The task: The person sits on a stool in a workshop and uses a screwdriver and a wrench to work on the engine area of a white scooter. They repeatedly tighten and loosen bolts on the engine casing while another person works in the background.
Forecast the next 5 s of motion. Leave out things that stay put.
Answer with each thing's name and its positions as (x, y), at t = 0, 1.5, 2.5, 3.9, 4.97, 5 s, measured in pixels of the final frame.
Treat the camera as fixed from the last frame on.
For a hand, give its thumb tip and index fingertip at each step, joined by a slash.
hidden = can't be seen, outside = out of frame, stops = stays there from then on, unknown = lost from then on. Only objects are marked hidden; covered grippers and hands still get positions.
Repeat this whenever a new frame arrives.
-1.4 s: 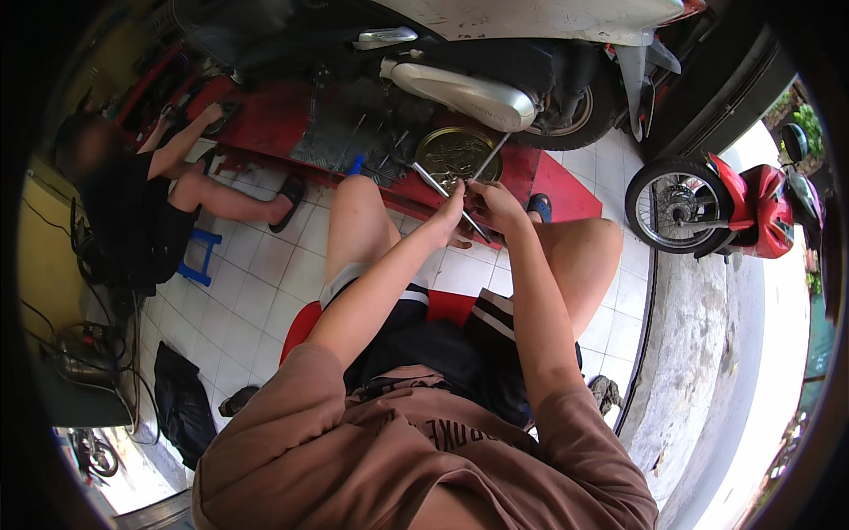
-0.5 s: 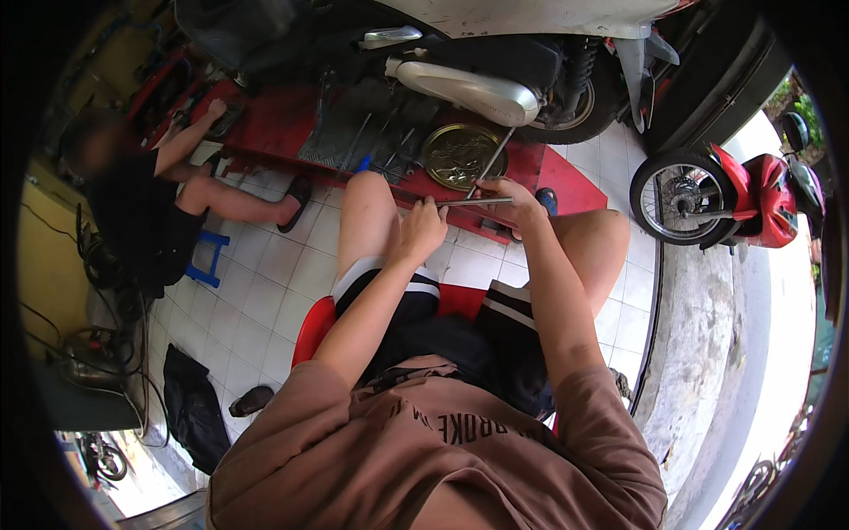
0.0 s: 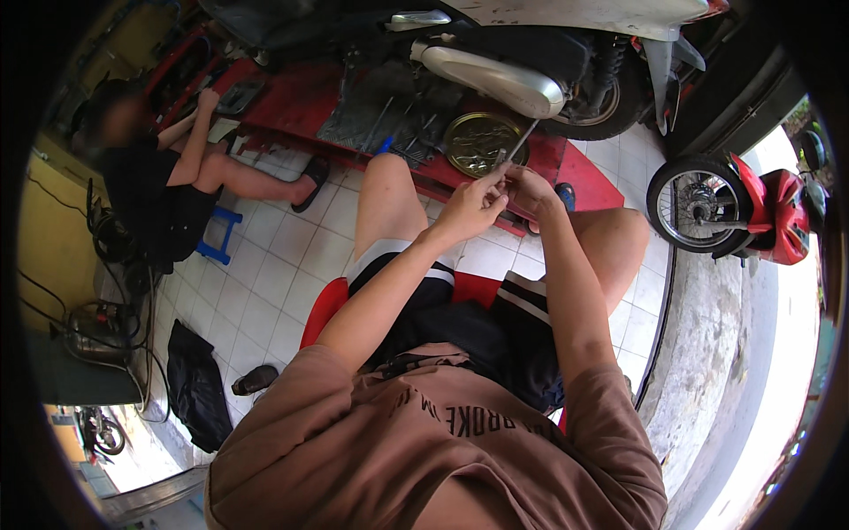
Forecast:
left hand: (502, 198)/(507, 161) (501, 199)/(481, 160) (501, 225)/(497, 208) (510, 192)/(486, 160) (511, 203)/(494, 167) (511, 206)/(492, 169)
right hand: (503, 164)/(498, 168) (504, 154)/(501, 158) (509, 150)/(506, 152) stops

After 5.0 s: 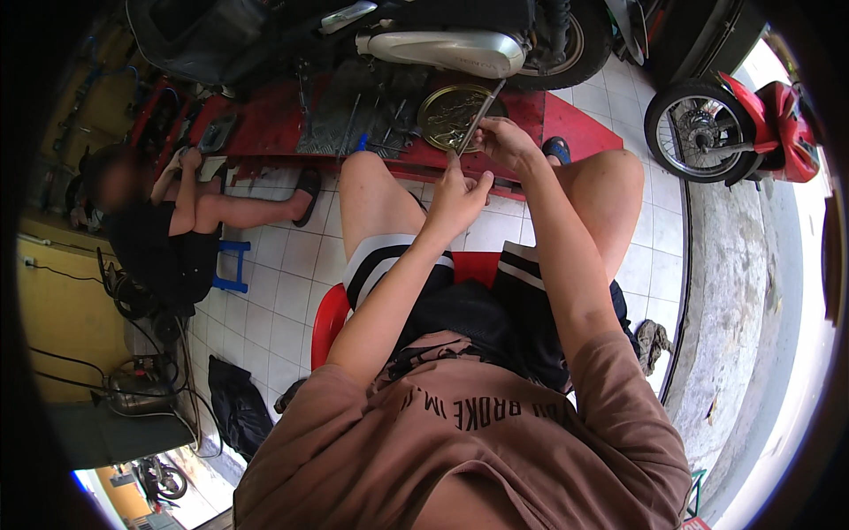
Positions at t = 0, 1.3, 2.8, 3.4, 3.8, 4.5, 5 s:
metal T-handle socket wrench: (475, 127) (473, 136) (537, 138) (537, 138) (537, 138) (547, 130) (534, 112)
left hand: (486, 176)/(460, 142) (495, 174)/(482, 156) (493, 84)/(501, 81) (499, 85)/(504, 86) (498, 85)/(504, 87) (460, 136)/(472, 145) (383, 136)/(401, 142)
right hand: (475, 115)/(472, 121) (477, 115)/(478, 122) (539, 116)/(533, 120) unknown

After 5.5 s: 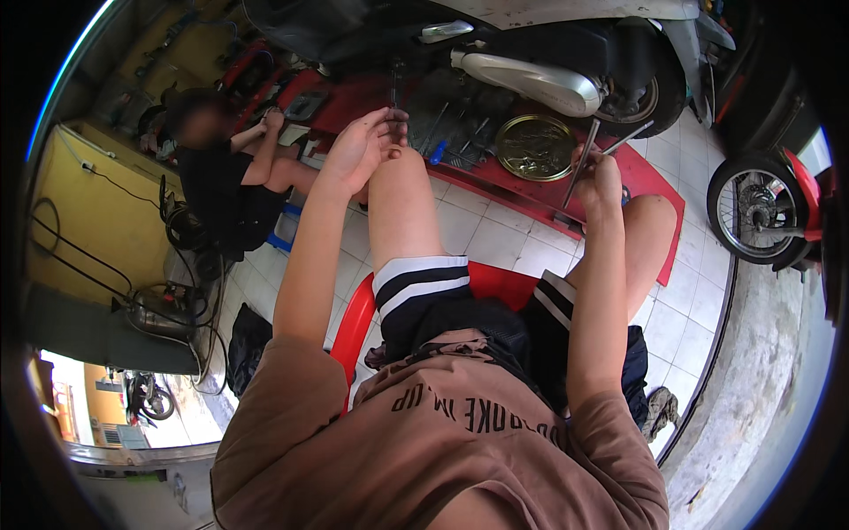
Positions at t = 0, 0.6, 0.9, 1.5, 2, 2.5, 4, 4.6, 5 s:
metal T-handle socket wrench: (589, 159) (591, 163) (584, 171) (583, 179) (588, 133) (577, 154) (582, 162) (572, 182) (560, 167)
left hand: (385, 109)/(403, 116) (422, 107)/(427, 129) (520, 141)/(511, 149) (541, 150)/(521, 159) (611, 186)/(585, 174) (576, 194)/(573, 191) (570, 167)/(548, 175) (564, 174)/(560, 194) (534, 149)/(548, 169)
right hand: (586, 151)/(584, 139) (585, 143)/(582, 146) (578, 148)/(584, 149) (579, 151)/(585, 151) (590, 157)/(591, 154) (576, 163)/(576, 151) (585, 161)/(578, 146) (578, 153)/(575, 143) (576, 153)/(564, 148)

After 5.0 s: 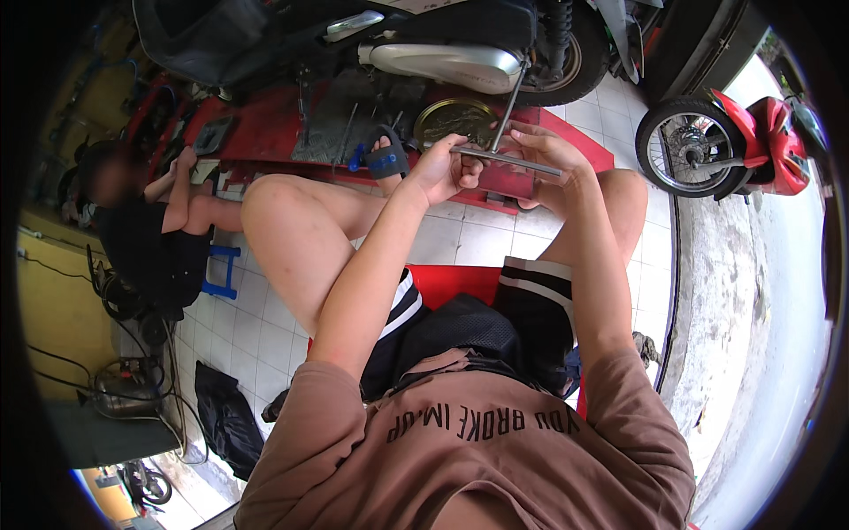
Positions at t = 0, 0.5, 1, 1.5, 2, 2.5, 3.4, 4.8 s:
metal T-handle socket wrench: (496, 148) (500, 137) (493, 145) (496, 140) (496, 143) (499, 138) (495, 136) (507, 125)
left hand: (465, 135)/(483, 153) (466, 172)/(464, 169) (472, 179)/(455, 139) (517, 207)/(514, 166) (496, 176)/(475, 136) (497, 191)/(489, 152) (510, 178)/(485, 134) (486, 176)/(473, 146)
right hand: (512, 131)/(496, 128) (501, 120)/(488, 126) (502, 115)/(492, 122) (506, 109)/(496, 113) (509, 111)/(501, 113) (513, 104)/(503, 107) (514, 105)/(503, 106) (512, 103)/(499, 111)

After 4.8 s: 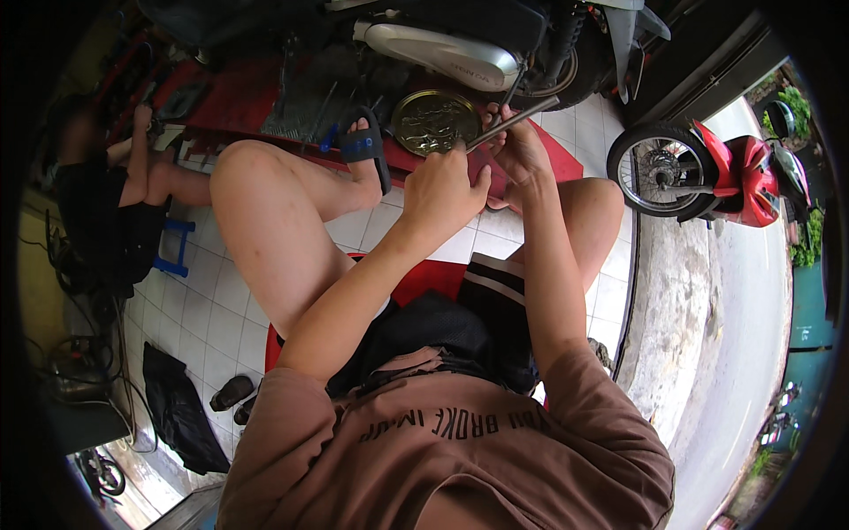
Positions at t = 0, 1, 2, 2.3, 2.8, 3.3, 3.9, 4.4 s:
metal T-handle socket wrench: (501, 125) (494, 138) (494, 138) (490, 121) (490, 139) (493, 136) (489, 138) (511, 136)
left hand: (474, 173)/(463, 140) (515, 206)/(507, 156) (487, 180)/(470, 136) (503, 183)/(489, 138) (497, 177)/(472, 130) (477, 168)/(461, 131) (491, 153)/(485, 151) (508, 141)/(509, 166)
right hand: (508, 103)/(493, 109) (507, 102)/(492, 107) (515, 101)/(498, 106) (513, 103)/(494, 107) (517, 103)/(495, 108) (509, 107)/(495, 107) (505, 106)/(490, 108) (524, 76)/(515, 82)

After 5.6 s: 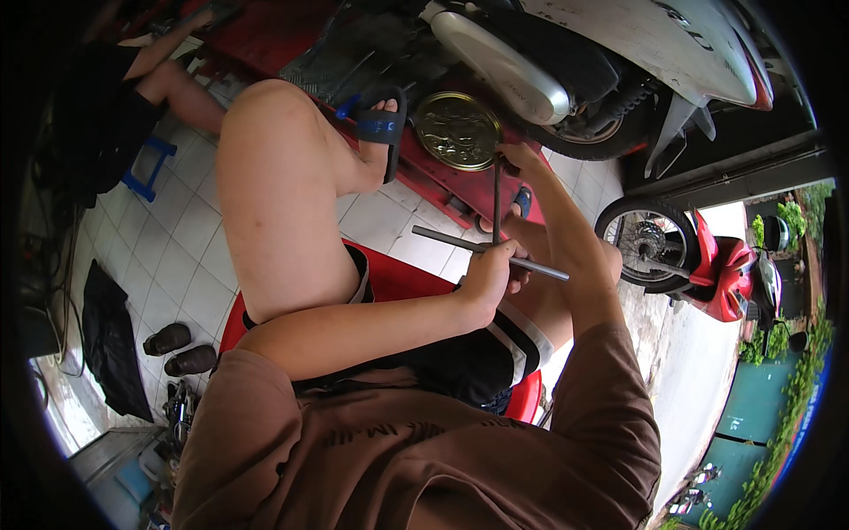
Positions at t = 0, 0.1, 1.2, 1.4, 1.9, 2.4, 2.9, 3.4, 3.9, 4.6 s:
metal T-handle socket wrench: (497, 238) (496, 239) (505, 148) (497, 138) (489, 132) (484, 115) (485, 87) (465, 98) (485, 90) (450, 88)
left hand: (516, 249)/(526, 262) (515, 247)/(527, 262) (509, 182)/(490, 162) (496, 171)/(483, 148) (489, 164)/(477, 140) (469, 143)/(465, 128) (482, 107)/(470, 110) (477, 96)/(488, 114) (502, 160)/(508, 122) (465, 94)/(467, 110)
right hand: (493, 144)/(495, 154) (486, 141)/(488, 151) (516, 101)/(508, 83) (515, 96)/(508, 78) (507, 89)/(499, 80) (505, 83)/(498, 76) (495, 94)/(481, 90) (488, 103)/(476, 107) (493, 82)/(476, 90) (482, 83)/(470, 93)

